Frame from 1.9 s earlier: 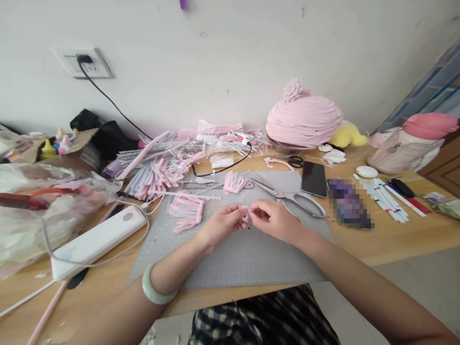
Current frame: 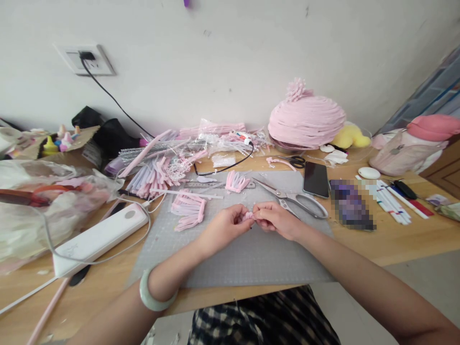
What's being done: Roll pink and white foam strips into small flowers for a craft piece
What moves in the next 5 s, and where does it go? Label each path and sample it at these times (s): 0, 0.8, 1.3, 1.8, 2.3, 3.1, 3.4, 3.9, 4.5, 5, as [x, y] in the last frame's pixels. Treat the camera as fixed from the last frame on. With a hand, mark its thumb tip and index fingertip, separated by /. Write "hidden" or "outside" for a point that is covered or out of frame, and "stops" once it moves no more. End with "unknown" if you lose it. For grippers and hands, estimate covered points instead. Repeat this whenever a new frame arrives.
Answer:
small pink pipe-cleaner flower: [249, 217] [248, 220] [247, 207] [245, 210] [246, 214] [246, 220] [247, 223] [244, 213] [245, 219] [244, 218]
left hand: [256, 220]/[249, 224] [257, 223]/[246, 214] [245, 201]/[238, 199] [252, 213]/[251, 214] [252, 211]/[249, 213] [255, 218]/[251, 221] [258, 223]/[253, 227] [252, 210]/[246, 213] [251, 217]/[251, 218] [252, 218]/[245, 216]
right hand: [254, 216]/[261, 222] [249, 217]/[247, 215] [251, 206]/[251, 211] [251, 208]/[249, 213] [255, 215]/[252, 219] [253, 223]/[253, 224] [257, 227]/[261, 237] [252, 209]/[253, 216] [258, 225]/[245, 225] [255, 215]/[252, 218]

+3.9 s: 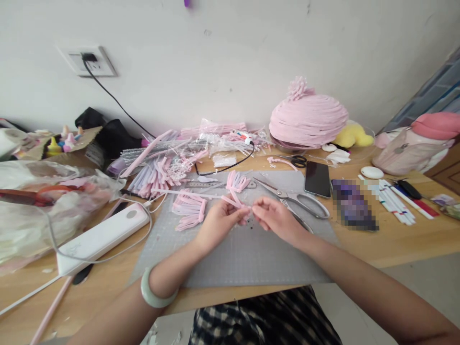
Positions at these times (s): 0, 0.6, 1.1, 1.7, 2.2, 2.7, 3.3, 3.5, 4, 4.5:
small pink pipe-cleaner flower: [244, 213] [245, 219] [245, 218] [248, 219] [246, 215] [246, 219] [244, 217] [245, 216] [246, 223] [247, 217]
left hand: [252, 210]/[246, 212] [251, 217]/[252, 218] [252, 218]/[246, 216] [256, 221]/[245, 216] [251, 205]/[247, 215] [253, 207]/[248, 220] [253, 221]/[248, 212] [255, 220]/[247, 210] [254, 228]/[248, 223] [254, 225]/[247, 216]
right hand: [253, 209]/[254, 215] [258, 225]/[246, 225] [256, 215]/[253, 218] [250, 218]/[253, 224] [251, 216]/[251, 217] [255, 222]/[249, 219] [254, 219]/[249, 216] [253, 217]/[248, 217] [255, 228]/[251, 230] [253, 222]/[253, 223]

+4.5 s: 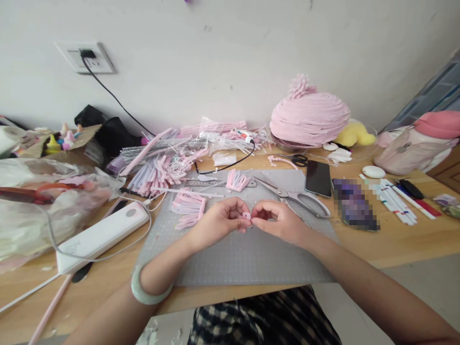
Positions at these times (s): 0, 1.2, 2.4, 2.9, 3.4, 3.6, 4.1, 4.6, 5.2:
left hand: [254, 224]/[247, 216] [254, 214]/[249, 217] [252, 211]/[250, 216] [254, 217]/[248, 218] [251, 218]/[246, 219] [250, 218]/[248, 216] [249, 226]/[243, 227] [250, 213]/[248, 217] [256, 221]/[250, 224]
right hand: [253, 222]/[252, 223] [251, 221]/[251, 222] [253, 215]/[246, 214] [250, 218]/[251, 226] [248, 218]/[249, 226] [251, 219]/[247, 220] [255, 218]/[245, 226] [253, 216]/[246, 210] [254, 220]/[250, 221]

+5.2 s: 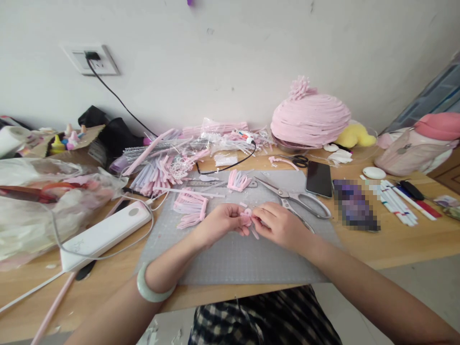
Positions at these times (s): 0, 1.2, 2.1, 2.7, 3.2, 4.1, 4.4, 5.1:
left hand: [257, 220]/[251, 223] [257, 217]/[247, 214] [252, 210]/[248, 216] [254, 212]/[251, 210] [253, 214]/[250, 212] [257, 219]/[253, 217] [253, 214]/[249, 209] [249, 207]/[244, 207]

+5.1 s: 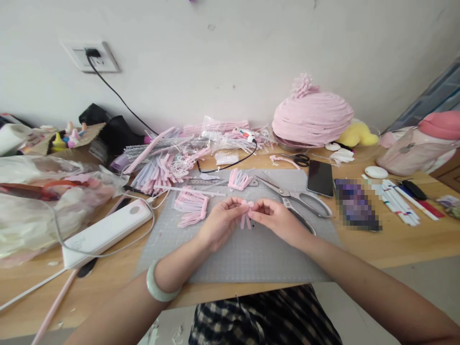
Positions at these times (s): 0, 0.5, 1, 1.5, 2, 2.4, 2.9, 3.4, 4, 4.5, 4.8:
small pink pipe-cleaner flower: [247, 208] [249, 205] [253, 210] [251, 207] [253, 219] [250, 216] [248, 209] [249, 208] stops
left hand: [250, 206]/[245, 205] [246, 205]/[245, 204] [254, 213]/[251, 219] [254, 207]/[246, 219] [254, 216]/[251, 230] [257, 218]/[250, 229] [252, 204]/[248, 220] [253, 205]/[251, 217] [252, 204]/[252, 215] [250, 203]/[251, 204] [248, 204]/[249, 202]
right hand: [250, 213]/[253, 214] [252, 206]/[248, 209] [253, 210]/[254, 217] [254, 212]/[258, 224] [257, 223]/[257, 232] [255, 219]/[257, 227] [251, 212]/[249, 222] [370, 203]/[357, 197] [397, 204]/[369, 198] [390, 202]/[364, 199] [377, 202]/[357, 200]

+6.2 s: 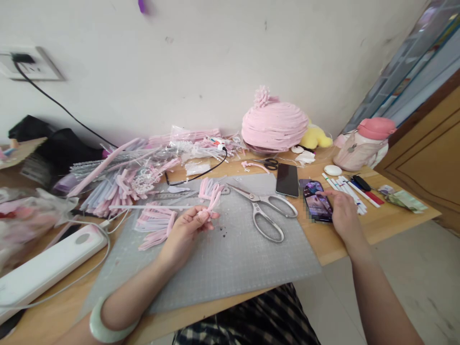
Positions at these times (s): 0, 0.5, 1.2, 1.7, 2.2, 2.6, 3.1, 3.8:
small pink pipe-cleaner flower: [206, 214] [203, 209] [217, 219] [218, 226] [219, 235] [220, 225] stops
left hand: [210, 212]/[210, 214] [205, 207]/[208, 224] [219, 219]/[221, 231] [218, 220]/[217, 231] [221, 229]/[215, 243] [224, 222]/[220, 237] [225, 222]/[221, 232] [223, 222]/[221, 237]
right hand: [338, 195]/[322, 194] [337, 195]/[321, 196] [306, 203]/[295, 198] [219, 229]/[222, 224] [220, 242]/[219, 242] [222, 228]/[222, 239] [222, 235]/[221, 242] [222, 231]/[218, 240]

